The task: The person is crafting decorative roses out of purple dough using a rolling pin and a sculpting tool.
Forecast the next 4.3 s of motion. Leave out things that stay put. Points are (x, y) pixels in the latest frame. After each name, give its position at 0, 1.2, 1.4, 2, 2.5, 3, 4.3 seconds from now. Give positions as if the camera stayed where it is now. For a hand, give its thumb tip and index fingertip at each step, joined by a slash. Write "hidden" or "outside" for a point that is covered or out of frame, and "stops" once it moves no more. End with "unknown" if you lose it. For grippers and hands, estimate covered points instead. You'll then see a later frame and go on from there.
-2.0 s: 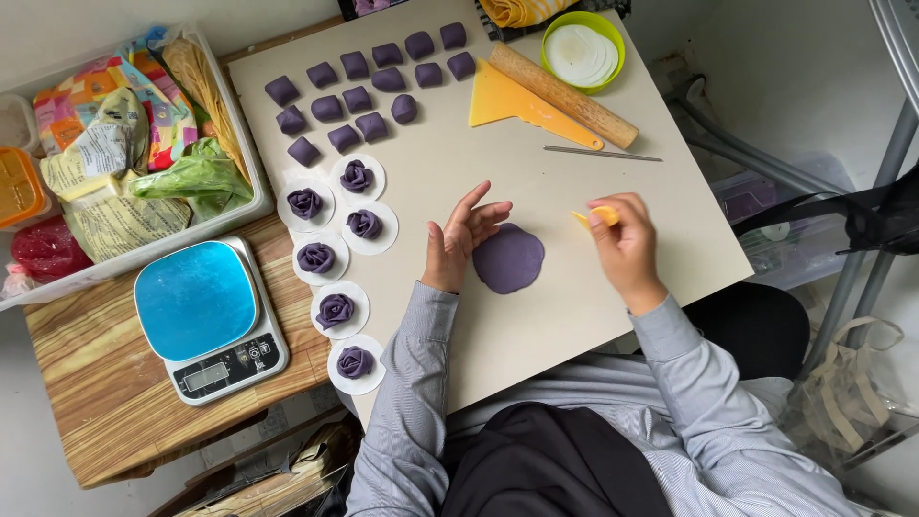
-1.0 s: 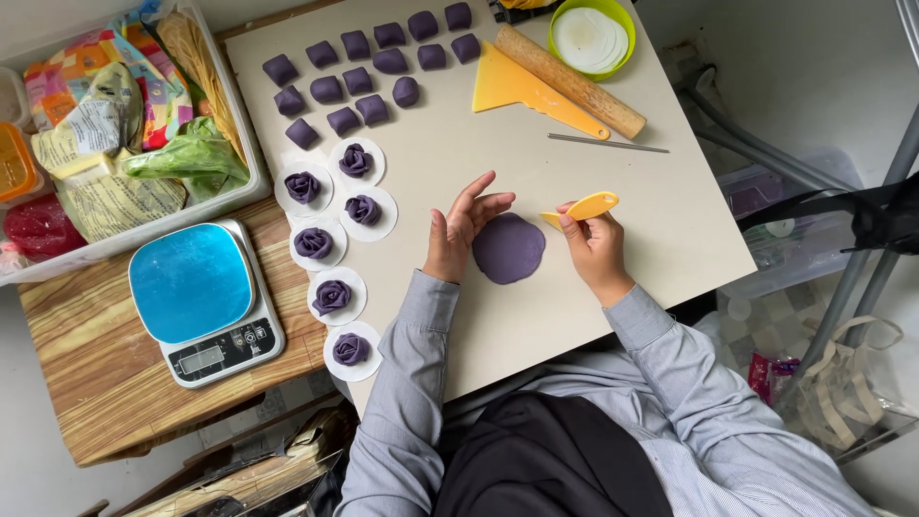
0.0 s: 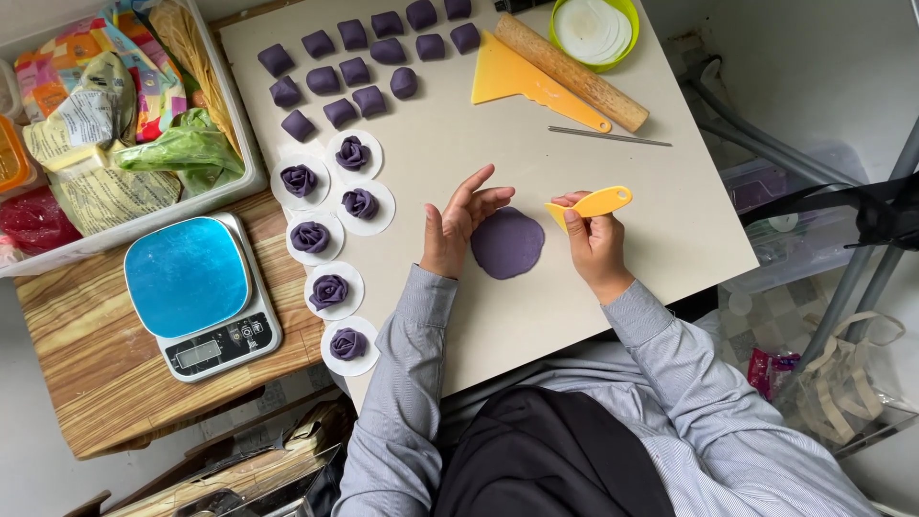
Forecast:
small yellow plastic scraper: (589, 205) (583, 206) (584, 205) (582, 205) (575, 205) (561, 215) (567, 210)
left hand: (420, 206)/(490, 166) (414, 206)/(489, 164) (414, 206)/(489, 164) (414, 206)/(489, 164) (412, 206)/(489, 164) (412, 205)/(487, 164) (450, 224)/(503, 169)
right hand: (571, 212)/(566, 201) (564, 215)/(563, 202) (564, 215)/(563, 202) (563, 215)/(562, 203) (556, 215)/(558, 203) (544, 224)/(545, 212) (550, 219)/(546, 204)

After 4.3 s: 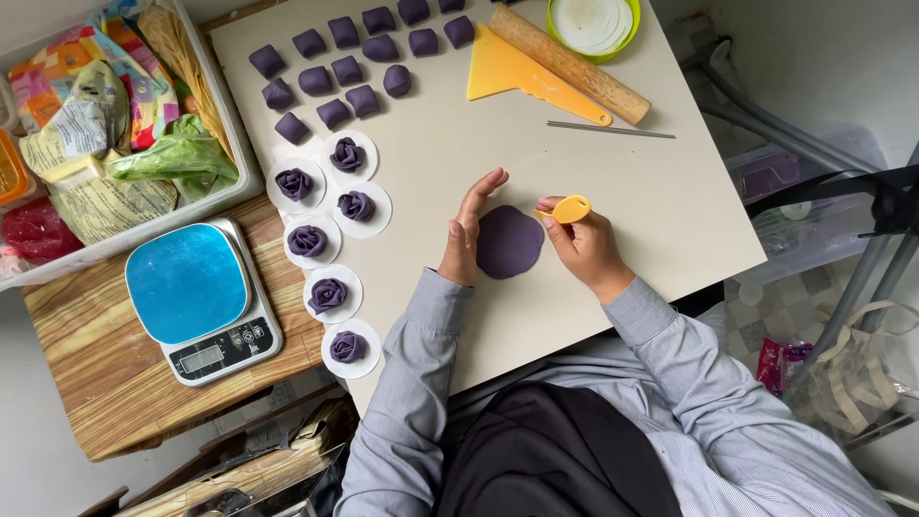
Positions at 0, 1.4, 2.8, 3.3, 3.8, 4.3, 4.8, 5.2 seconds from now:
small yellow plastic scraper: (566, 210) (569, 205) (560, 210) (565, 209) (577, 204) (595, 197) (595, 197) (594, 208)
left hand: (444, 229)/(499, 171) (414, 206)/(487, 168) (411, 205)/(488, 166) (411, 205)/(488, 165) (406, 204)/(478, 167) (396, 184)/(466, 147) stops
right hand: (548, 220)/(544, 204) (553, 215)/(546, 200) (544, 222)/(538, 202) (548, 219)/(541, 202) (564, 216)/(560, 197) (581, 209)/(584, 185) (576, 209)/(582, 186) (579, 220)/(584, 196)

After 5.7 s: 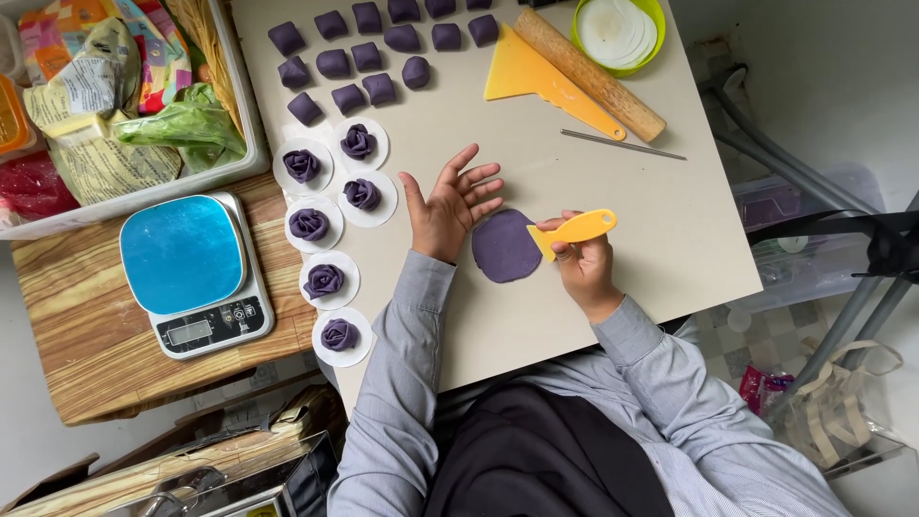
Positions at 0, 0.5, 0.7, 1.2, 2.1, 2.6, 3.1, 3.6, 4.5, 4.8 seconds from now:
small yellow plastic scraper: (573, 230) (570, 225) (569, 224) (575, 226) (565, 259) (546, 246) (541, 246) (538, 243) (541, 225) (540, 222)
right hand: (559, 246)/(563, 216) (557, 240)/(565, 212) (557, 239)/(567, 211) (568, 235)/(587, 212) (546, 267)/(551, 237) (535, 264)/(531, 243) (530, 258)/(526, 240) (516, 249)/(518, 242) (526, 227)/(533, 226) (526, 225)/(533, 225)

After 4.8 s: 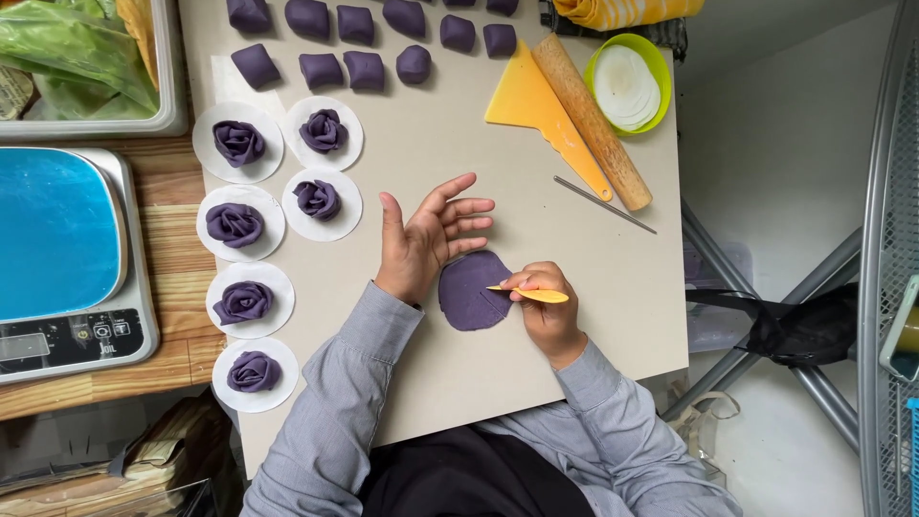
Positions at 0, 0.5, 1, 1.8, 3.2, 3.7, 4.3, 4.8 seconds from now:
small yellow plastic scraper: (530, 293) (528, 294) (531, 293) (521, 273) (532, 231) (501, 271) (496, 275) (490, 254)
left hand: (377, 196)/(474, 178) (377, 196)/(474, 178) (376, 194)/(472, 177) (364, 198)/(463, 171) (366, 201)/(466, 172) (349, 198)/(451, 162) stops
right hand: (514, 292)/(521, 293) (509, 291)/(518, 293) (512, 281)/(520, 290) (499, 274)/(523, 224) (512, 234)/(528, 197) (480, 281)/(483, 244) (474, 283)/(471, 266) (471, 266)/(470, 253)

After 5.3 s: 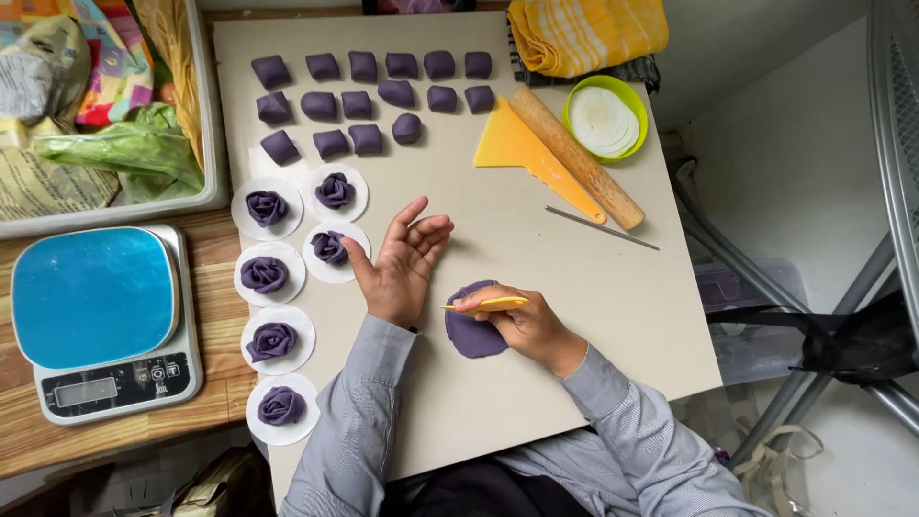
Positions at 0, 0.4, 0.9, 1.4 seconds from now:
small yellow plastic scraper: (488, 304) (481, 314) (464, 318) (488, 312)
right hand: (472, 312)/(465, 305) (467, 315)/(461, 320) (456, 315)/(447, 322) (473, 322)/(462, 316)

